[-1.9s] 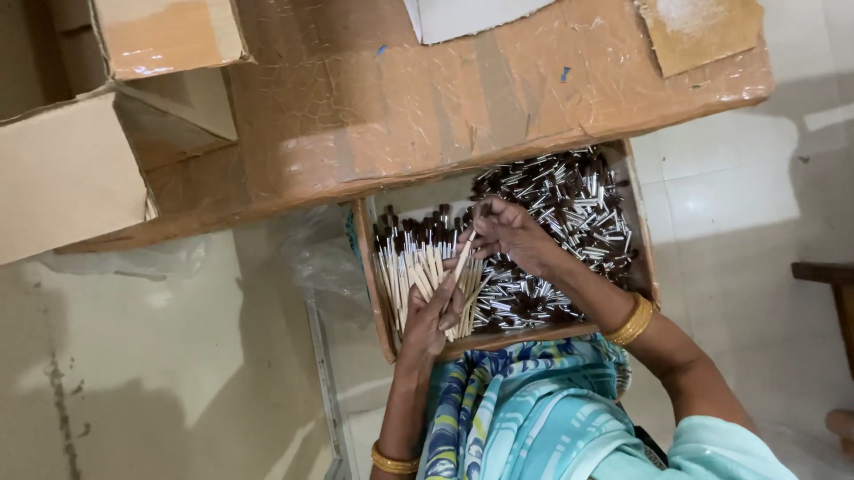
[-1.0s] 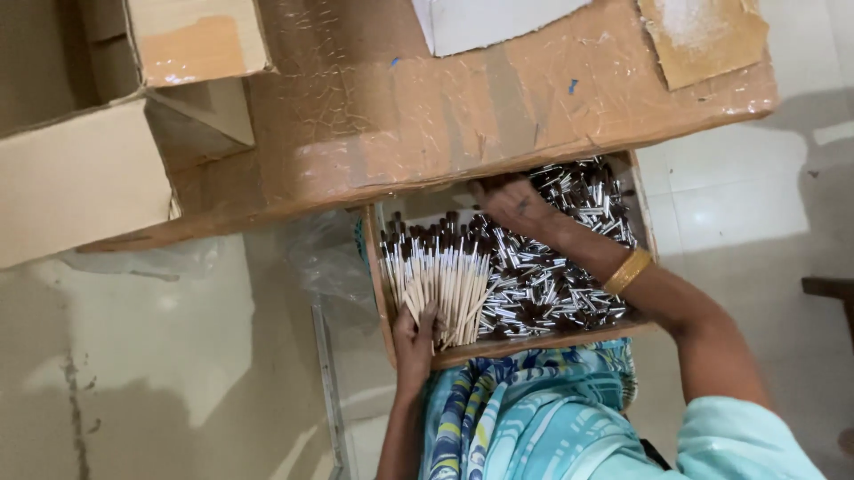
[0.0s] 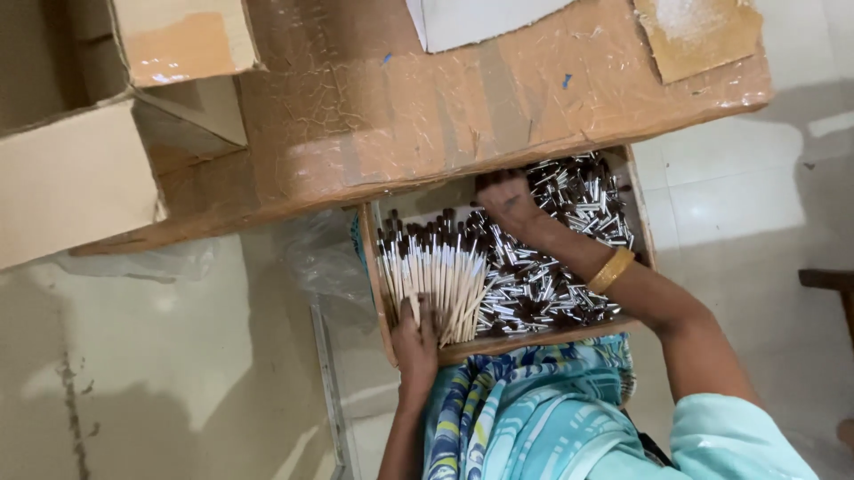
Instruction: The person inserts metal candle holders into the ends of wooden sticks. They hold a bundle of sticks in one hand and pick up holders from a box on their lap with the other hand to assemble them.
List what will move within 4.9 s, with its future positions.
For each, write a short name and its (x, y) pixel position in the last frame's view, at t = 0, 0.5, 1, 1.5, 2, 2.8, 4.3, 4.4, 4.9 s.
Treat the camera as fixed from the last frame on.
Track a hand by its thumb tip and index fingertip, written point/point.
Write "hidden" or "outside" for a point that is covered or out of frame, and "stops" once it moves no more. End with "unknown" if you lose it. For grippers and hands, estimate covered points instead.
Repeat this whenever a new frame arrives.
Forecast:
few plain wooden sticks: (416, 307) (428, 286) (453, 292) (416, 298) (439, 282) (429, 297) (427, 295) (436, 292) (456, 278)
left hand: (427, 309)/(427, 296) (447, 289)/(456, 271) (452, 300)/(453, 281) (429, 305)/(434, 299) (459, 288)/(465, 273) (438, 304)/(439, 288) (428, 308)/(424, 290) (430, 301)/(431, 286) (443, 299)/(452, 293)
right hand: (485, 198)/(487, 201) (475, 228)/(470, 232) (465, 254)/(465, 259) (482, 202)/(475, 201) (479, 235)/(477, 234) (489, 202)/(480, 197) (469, 203)/(465, 194) (459, 215)/(458, 212) (468, 244)/(467, 246)

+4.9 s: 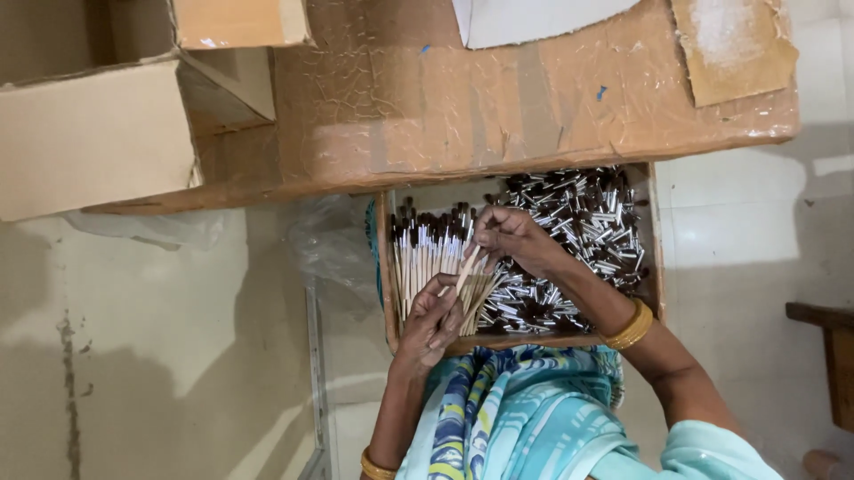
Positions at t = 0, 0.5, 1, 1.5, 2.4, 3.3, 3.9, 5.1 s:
large bundle of dark-tipped wooden sticks: (432, 263) (432, 263) (429, 264) (423, 260) (448, 275) (489, 2) (486, 38) (426, 40)
left hand: (450, 291)/(459, 286) (442, 289)/(439, 271) (460, 287)/(390, 244) (437, 276)/(399, 247) (471, 288)/(450, 263) (530, 74)/outside (520, 103)/(502, 82) (471, 88)/(456, 70)
right hand: (481, 237)/(480, 240) (492, 223)/(479, 225) (505, 236)/(503, 235) (470, 307)/(459, 283) (457, 314)/(452, 297) (446, 97)/(462, 46) (441, 109)/(441, 60) (448, 143)/(467, 74)

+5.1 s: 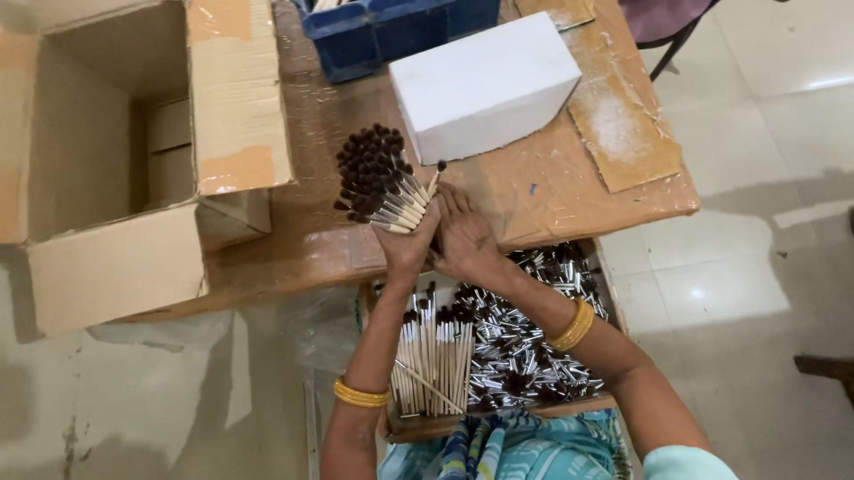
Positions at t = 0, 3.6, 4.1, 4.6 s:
right hand: (427, 246)/(434, 192) (379, 267)/(381, 210) (433, 300)/(419, 287) (439, 302)/(413, 274)

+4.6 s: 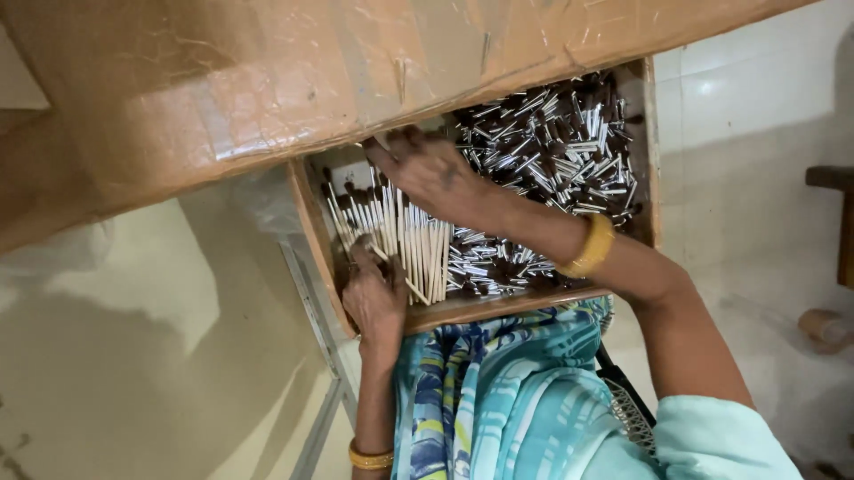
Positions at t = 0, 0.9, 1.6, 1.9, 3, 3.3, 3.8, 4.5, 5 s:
smaller bundle of dark-tipped wooden sticks: (398, 240) (391, 226) (401, 217) (433, 249) (401, 237) (458, 275) (472, 286) (492, 290) outside
left hand: (396, 258)/(368, 239) (416, 250)/(349, 220) (413, 248)/(377, 207) (455, 272)/(418, 216) (419, 228)/(392, 195) (485, 295)/(482, 269) (489, 318)/(493, 298) (514, 336)/(518, 312) outside
right hand: (415, 177)/(378, 139) (458, 279)/(443, 251) (443, 293)/(433, 252) (429, 293)/(428, 245) (390, 284)/(389, 219) (464, 181)/(426, 163) (483, 298)/(470, 272) (508, 308)/(498, 290) (504, 331)/(465, 306)

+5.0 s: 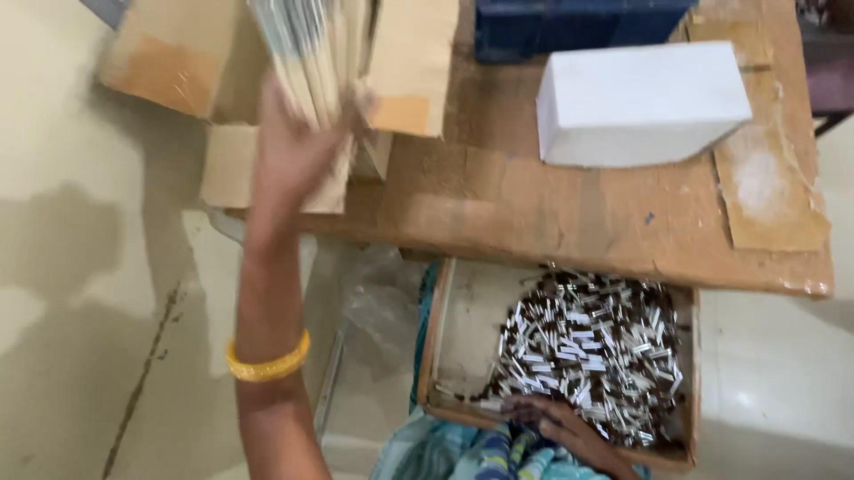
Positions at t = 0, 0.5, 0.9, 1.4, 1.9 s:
smaller bundle of dark-tipped wooden sticks: (310, 53) (354, 23) (335, 70) hidden hidden
left hand: (357, 108)/(346, 87) (356, 61)/(344, 48) (317, 63)/(315, 49) unknown
right hand: (543, 425)/(510, 403) (533, 399)/(507, 381) (538, 409)/(517, 386) (529, 422)/(510, 400) (522, 412)/(506, 393)

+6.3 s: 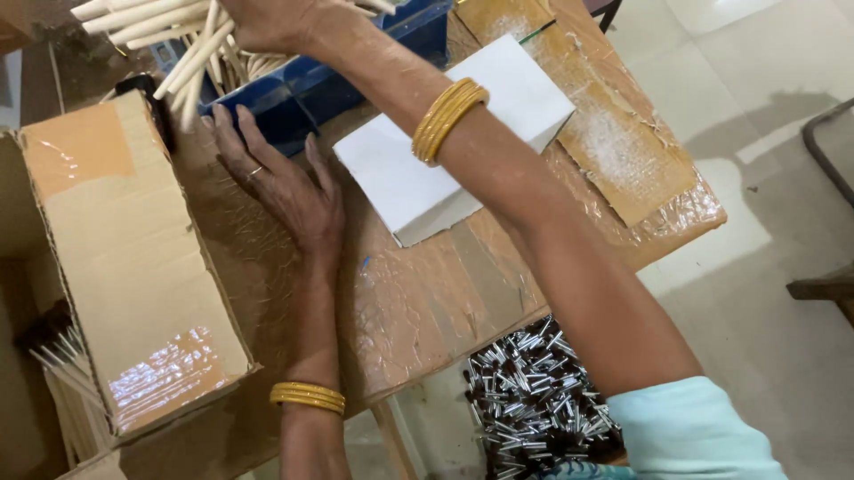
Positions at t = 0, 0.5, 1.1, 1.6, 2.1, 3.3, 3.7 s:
bundle of plain wooden sticks: (180, 33) (207, 66) (251, 120) (232, 173) (224, 194) (295, 203) (326, 189)
left hand: (305, 132)/(237, 107) (282, 134)/(205, 109) (246, 193)/(245, 162) (302, 173)/(262, 151) (301, 193)/(209, 133) (354, 208)/(237, 171) (328, 239)/(265, 183)

